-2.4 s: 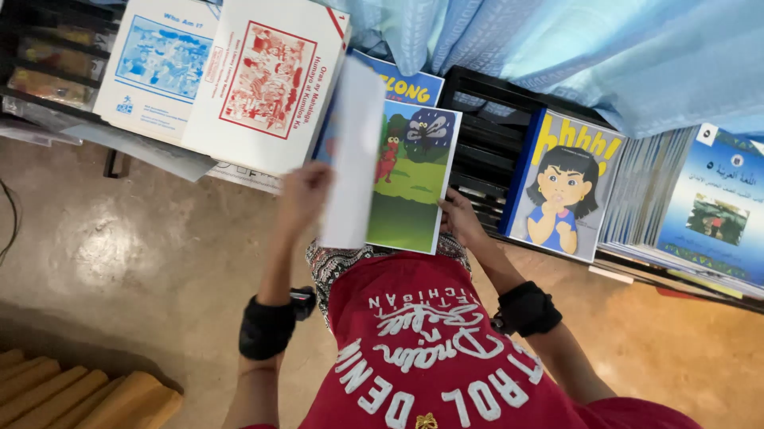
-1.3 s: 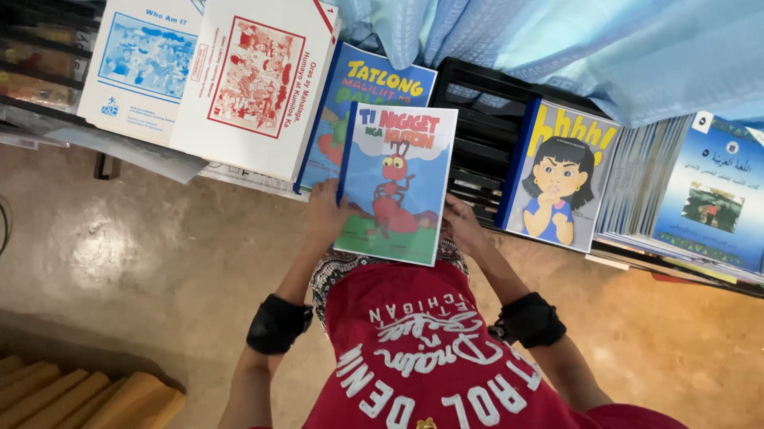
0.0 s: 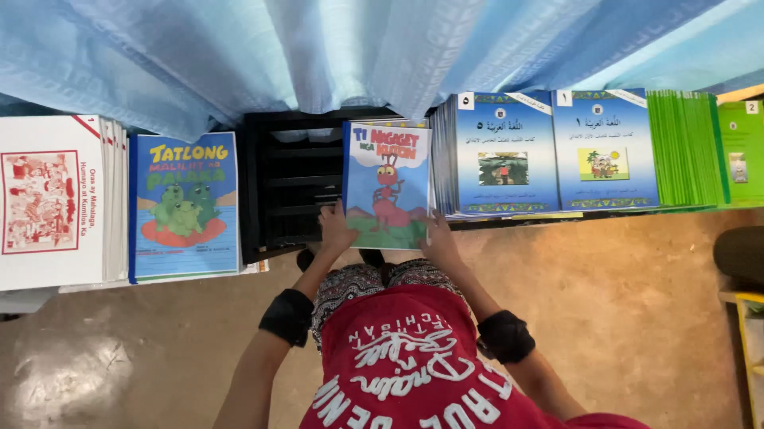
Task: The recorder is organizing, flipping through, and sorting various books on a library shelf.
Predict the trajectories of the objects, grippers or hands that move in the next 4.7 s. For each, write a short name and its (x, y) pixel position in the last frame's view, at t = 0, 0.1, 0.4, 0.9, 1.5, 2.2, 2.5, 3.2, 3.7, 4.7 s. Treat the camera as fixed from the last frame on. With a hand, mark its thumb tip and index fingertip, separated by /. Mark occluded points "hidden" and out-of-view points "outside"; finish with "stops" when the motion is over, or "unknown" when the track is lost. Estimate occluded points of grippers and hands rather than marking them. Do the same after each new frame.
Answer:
red ant picture book: (387, 186) (390, 185) (389, 176) (384, 178) (413, 173) stops
blue Tatlong frog picture book: (185, 205) (185, 205) (185, 205) (185, 205) (185, 205) (188, 205) (199, 214) (222, 230) (251, 229) (256, 206)
left hand: (357, 232)/(338, 197) (366, 244)/(339, 199) (361, 239)/(340, 198) (339, 239)/(323, 206) (254, 272)/(219, 258) (245, 284)/(234, 259) (252, 286)/(247, 266) (254, 237)/(264, 242) (196, 240)/(209, 232) (98, 244)/(133, 221)
right hand: (420, 239)/(419, 215) (410, 241)/(405, 217) (412, 239)/(399, 204) (419, 238)/(403, 205) (327, 257)/(316, 236) (266, 235)/(283, 225) (281, 243)/(283, 233) (256, 236)/(279, 217) (301, 230)/(299, 221) (343, 210)/(340, 201)

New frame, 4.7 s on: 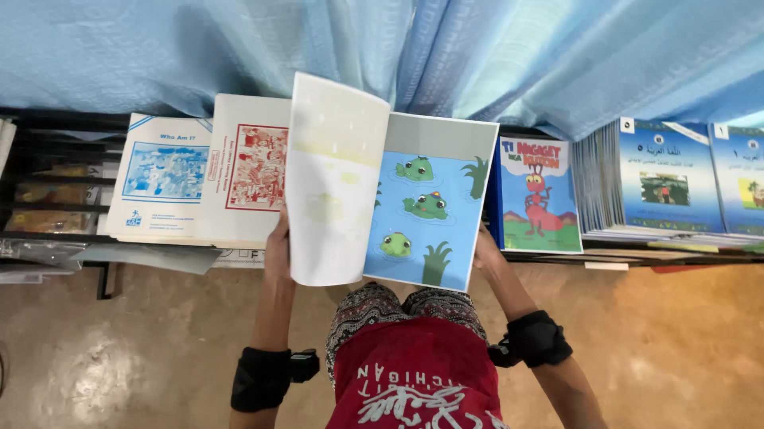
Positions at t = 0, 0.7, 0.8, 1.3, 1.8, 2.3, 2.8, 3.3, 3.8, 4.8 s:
blue Tatlong frog picture book: (412, 197) (441, 206) (454, 202) (486, 220) (488, 225) (499, 195) (500, 195) (503, 180) (522, 192) (522, 192)
red ant picture book: (339, 184) (339, 184) (339, 184) (339, 184) (339, 184) (339, 184) (339, 184) (323, 183) (346, 188) (351, 213)
left hand: (285, 209)/(307, 195) (387, 213)/(402, 212) (380, 210)/(392, 202) (480, 220)/(474, 230) (440, 260)/(430, 248) (459, 230)/(451, 207) (457, 225)/(447, 205) (363, 225)/(341, 213) (375, 224)/(372, 221) (270, 239)/(277, 237)
right hand: (461, 217)/(453, 210) (465, 228)/(459, 214) (480, 224)/(471, 217) (499, 236)/(488, 228) (518, 235)/(502, 235) (522, 268)/(527, 245) (529, 261)/(538, 244) (507, 240)/(513, 215) (415, 221)/(408, 205) (406, 227)/(399, 218)

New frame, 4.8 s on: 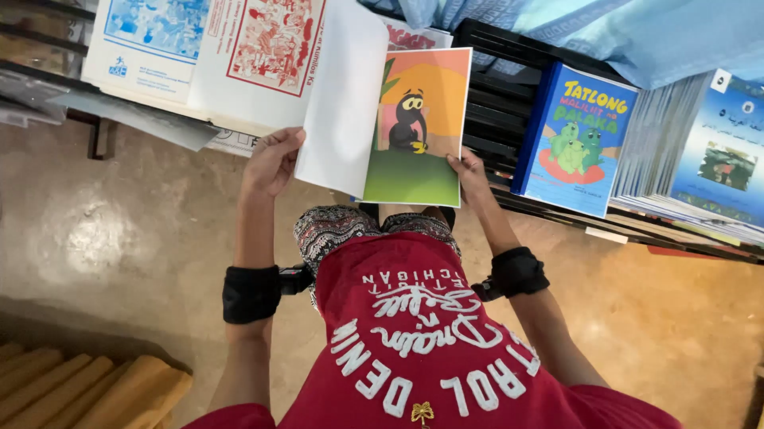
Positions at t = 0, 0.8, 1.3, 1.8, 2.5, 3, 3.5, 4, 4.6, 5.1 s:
red ant picture book: (400, 124) (465, 86) (495, 75) (509, 77) (541, 156) (581, 158) (576, 152) (577, 165) stops
red ant picture book: (412, 36) (412, 36) (412, 36) (412, 36) (412, 36) (412, 36) (412, 36) (474, 121) (444, 154) (426, 147)
left hand: (301, 133)/(308, 133) (306, 109)/(330, 93) (402, 123)/(423, 114) (365, 129)/(370, 129) (454, 173)/(455, 157) (492, 180)/(492, 153) (488, 178)/(476, 151) (395, 157)/(373, 135) (406, 178)/(401, 174) (397, 161)/(408, 165)
right hand: (447, 158)/(442, 146) (512, 138)/(502, 133) (515, 122)/(504, 112) (530, 133)/(519, 125) (540, 194)/(541, 180) (552, 228)/(561, 208) (533, 219)/(544, 181) (523, 222)/(532, 178) (454, 199)/(450, 180) (438, 149)/(430, 152)

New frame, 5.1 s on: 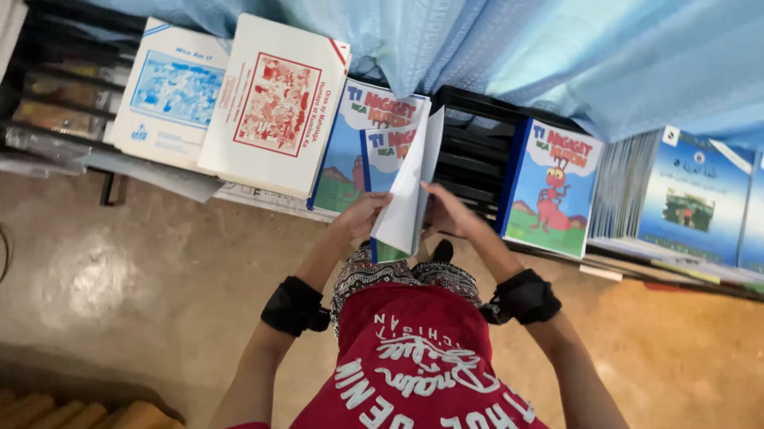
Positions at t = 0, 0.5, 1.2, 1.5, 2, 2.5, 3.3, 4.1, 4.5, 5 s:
red ant picture book: (396, 185) (417, 170) (451, 161) (471, 153) (462, 158) (453, 174) (506, 203) (575, 195) (569, 193) (564, 192)
left hand: (392, 195)/(403, 197) (389, 167)/(407, 170) (393, 177)/(409, 177) (328, 157)/(354, 156) (331, 167)/(358, 168) (352, 190)/(366, 194) (437, 226)/(439, 213) (480, 244)/(471, 212) (463, 242)/(463, 206) (456, 242)/(457, 215)
right hand: (429, 182)/(423, 185) (456, 199)/(449, 183) (479, 200)/(471, 193) (493, 202)/(481, 196) (490, 198)/(476, 191) (479, 204)/(464, 197) (498, 245)/(494, 228) (533, 259)/(544, 232) (536, 255)/(536, 225) (541, 254)/(537, 224)

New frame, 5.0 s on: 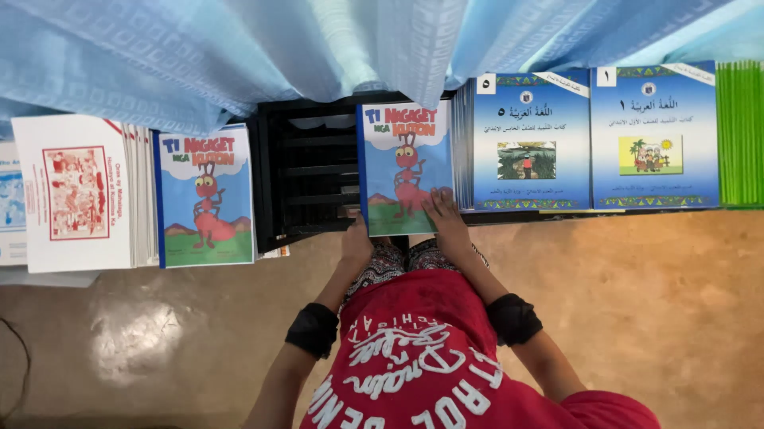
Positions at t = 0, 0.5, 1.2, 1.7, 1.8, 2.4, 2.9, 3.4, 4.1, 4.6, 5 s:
red ant picture book: (406, 168) (383, 170) (370, 190) stops
red ant picture book: (204, 197) (204, 197) (245, 200) (244, 225) (242, 228) (233, 212) (212, 233) (206, 237) (223, 213) (226, 188) (226, 180)
left hand: (364, 236)/(357, 209) (320, 223)/(314, 198) (295, 244)/(291, 236) (244, 243)/(257, 240) (229, 246)/(247, 241) (166, 248)/(178, 236) (149, 251)/(170, 240) (183, 251)/(193, 242) (189, 248)/(208, 241) (176, 243)/(198, 233) (174, 233)/(196, 224)
right hand: (442, 226)/(423, 199) (430, 234)/(419, 199) (318, 245)/(307, 227) (309, 208)/(299, 215) (308, 212)/(304, 218) (321, 216)/(312, 206) (315, 213)/(307, 207) (315, 193)/(306, 205) (316, 213)/(309, 202) (320, 180)/(321, 165) (322, 185)/(322, 166)

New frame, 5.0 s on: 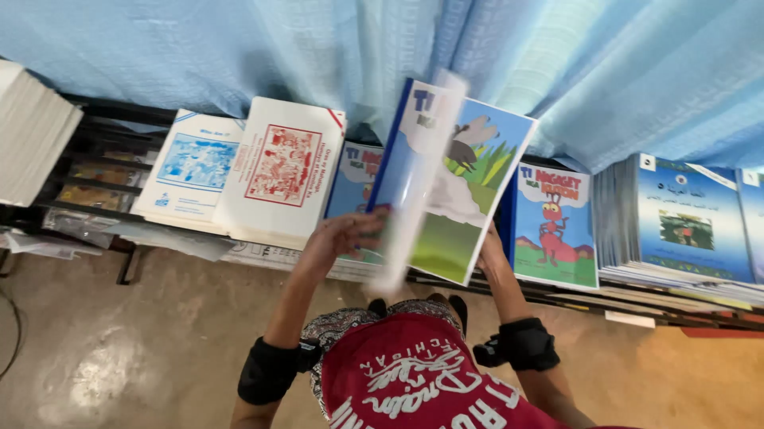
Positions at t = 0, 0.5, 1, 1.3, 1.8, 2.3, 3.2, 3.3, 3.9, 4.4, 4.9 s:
red ant picture book: (446, 181) (459, 216) (547, 240) (556, 227) (570, 221) (553, 224) (540, 229) stops
red ant picture book: (353, 188) (353, 188) (353, 188) (353, 188) (353, 188) (353, 188) (362, 235) (366, 229) (372, 235) (372, 245) (374, 250)
left hand: (350, 223)/(366, 221) (396, 251)/(396, 236) (466, 278)/(472, 252) (477, 275)/(473, 249) (493, 297)/(483, 250) (473, 284)/(464, 252) (395, 291)/(386, 269) (397, 288)/(389, 264) (370, 272)/(378, 270) (329, 274)/(337, 268) (308, 277)/(320, 268)
right hand: (467, 217)/(463, 203) (494, 242)/(481, 239) (548, 276)/(548, 263) (551, 288)/(552, 270) (536, 288)/(534, 251) (533, 294)/(525, 258) (464, 312)/(457, 294) (451, 315)/(446, 293) (408, 281)/(409, 275) (408, 281)/(409, 277) (413, 286)/(411, 279)

